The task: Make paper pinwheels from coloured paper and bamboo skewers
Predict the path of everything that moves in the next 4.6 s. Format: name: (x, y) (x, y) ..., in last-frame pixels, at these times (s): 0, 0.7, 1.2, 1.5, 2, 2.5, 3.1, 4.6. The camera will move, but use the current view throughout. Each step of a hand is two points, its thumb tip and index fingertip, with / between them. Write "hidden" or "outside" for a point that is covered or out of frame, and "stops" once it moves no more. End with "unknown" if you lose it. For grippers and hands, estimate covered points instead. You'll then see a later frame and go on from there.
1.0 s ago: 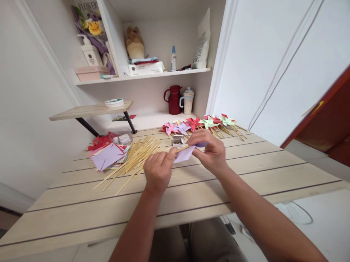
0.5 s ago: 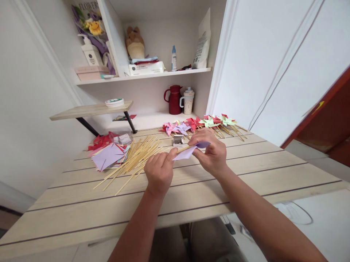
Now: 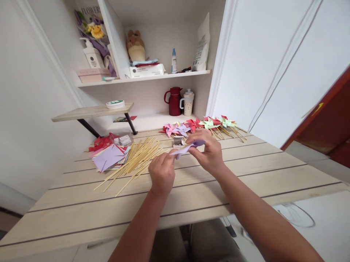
purple paper pinwheel on a bamboo skewer: (184, 149) (170, 141) (160, 142) (155, 141) (153, 141) (150, 139) (152, 136) (166, 111)
left hand: (174, 155)/(179, 153) (173, 148)/(177, 149) (166, 146)/(167, 151) (159, 149)/(161, 148) (159, 148)/(162, 149) (158, 146)/(160, 147) (164, 148)/(165, 148) (167, 149)/(173, 152)
right hand: (185, 146)/(188, 145) (189, 134)/(187, 132) (171, 163)/(171, 163) (167, 175)/(167, 171) (164, 165)/(171, 168) (164, 168)/(168, 165) (166, 164)/(169, 162) (184, 137)/(187, 139)

